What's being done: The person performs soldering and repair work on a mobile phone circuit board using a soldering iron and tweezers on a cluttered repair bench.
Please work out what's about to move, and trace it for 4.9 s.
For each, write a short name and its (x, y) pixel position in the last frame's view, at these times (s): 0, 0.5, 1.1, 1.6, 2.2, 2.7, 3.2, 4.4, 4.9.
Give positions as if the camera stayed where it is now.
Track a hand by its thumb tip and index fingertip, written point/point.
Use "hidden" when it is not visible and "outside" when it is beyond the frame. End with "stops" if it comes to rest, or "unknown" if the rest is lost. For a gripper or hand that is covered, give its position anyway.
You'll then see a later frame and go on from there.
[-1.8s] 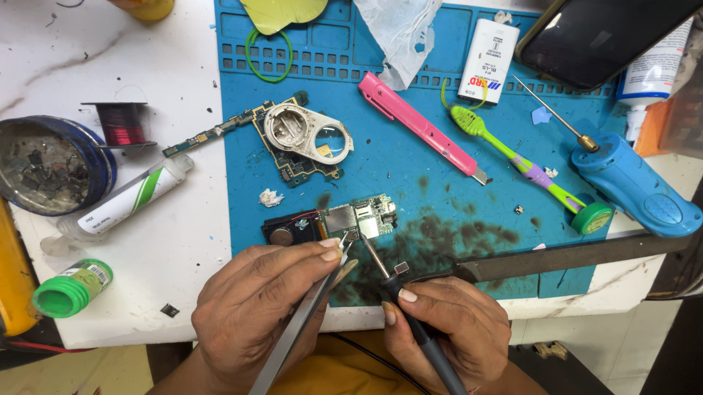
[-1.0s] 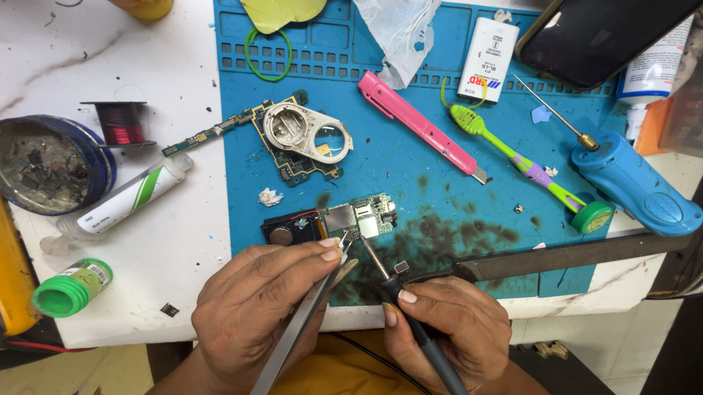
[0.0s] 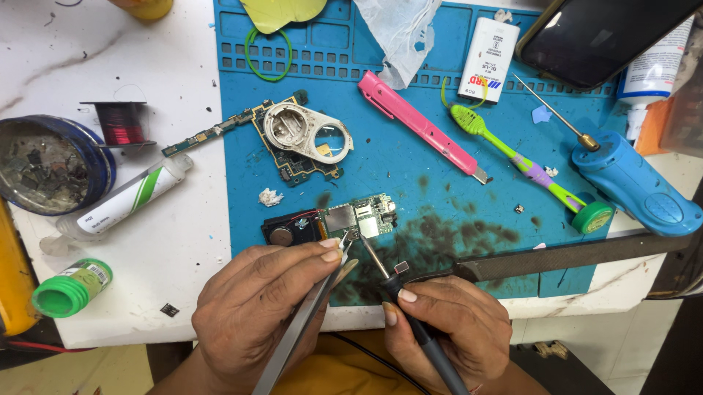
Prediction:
right hand: (388, 299)/(406, 292) (390, 303)/(408, 293) (389, 303)/(408, 292) (388, 303)/(406, 291) (386, 300)/(404, 290) (387, 304)/(405, 291) (386, 303)/(405, 291) (390, 304)/(412, 294) (396, 310)/(424, 299)

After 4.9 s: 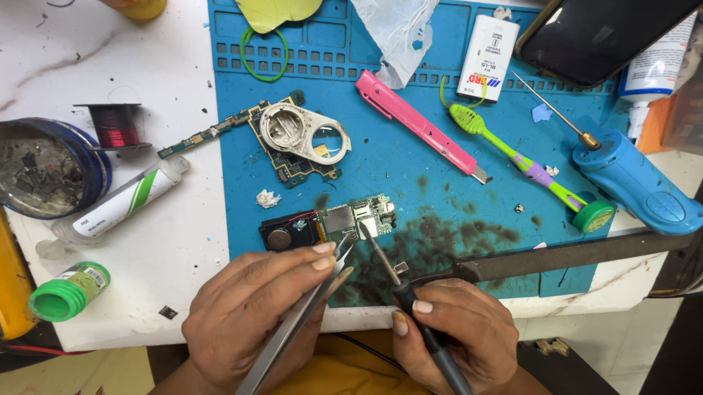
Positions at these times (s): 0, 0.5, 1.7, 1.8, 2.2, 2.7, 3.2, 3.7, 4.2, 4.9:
metal tweezers: (290, 323) (251, 325) (300, 327) stops
left hand: (336, 279)/(321, 256) (314, 276)/(287, 272) (328, 285)/(333, 268) (327, 285)/(332, 267) (326, 283)/(333, 266) stops

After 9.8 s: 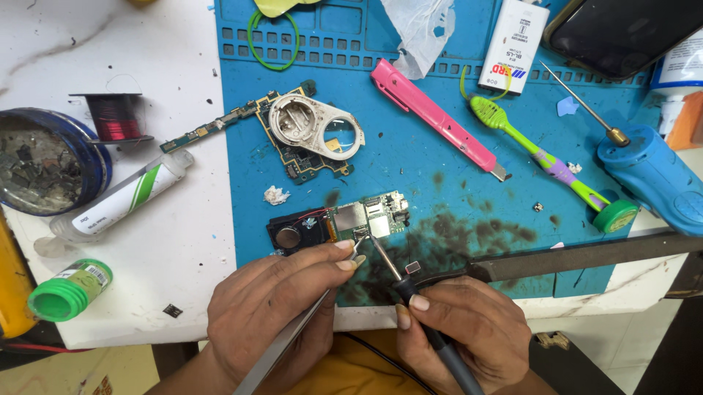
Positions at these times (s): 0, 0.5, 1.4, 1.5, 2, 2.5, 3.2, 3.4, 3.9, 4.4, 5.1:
black-handled soldering iron: (424, 318) (434, 315) (410, 352) (397, 351) (382, 322) (433, 306) (579, 284) (425, 300) (496, 298) (419, 320) (407, 318)
metal tweezers: (294, 325) (289, 327) (192, 359) (197, 354) (191, 347) (216, 344) (218, 344) (203, 349) (212, 347) (242, 350) (248, 343)
green phone circuit board with black speaker: (338, 219) (338, 219) (334, 256) (338, 252) (315, 266) (316, 256) (316, 256) (325, 257) (314, 254) (324, 253) (324, 253)
left hand: (341, 273)/(341, 260) (344, 273)/(334, 263) (283, 318)/(271, 294) (282, 321)/(271, 297) (265, 306)/(246, 294) (280, 288)/(265, 280) (281, 286)/(261, 285) (279, 289)/(259, 282) (281, 286)/(264, 280) (282, 300)/(276, 289) (287, 297)/(278, 287)
right hand: (399, 308)/(417, 295) (410, 304)/(434, 297) (363, 301)/(403, 294) (347, 304)/(389, 289) (353, 292)/(362, 276) (382, 318)/(420, 277) (553, 257)/(585, 226) (380, 295)/(396, 274) (409, 308)/(451, 290) (407, 311)/(424, 297) (390, 309)/(405, 300)

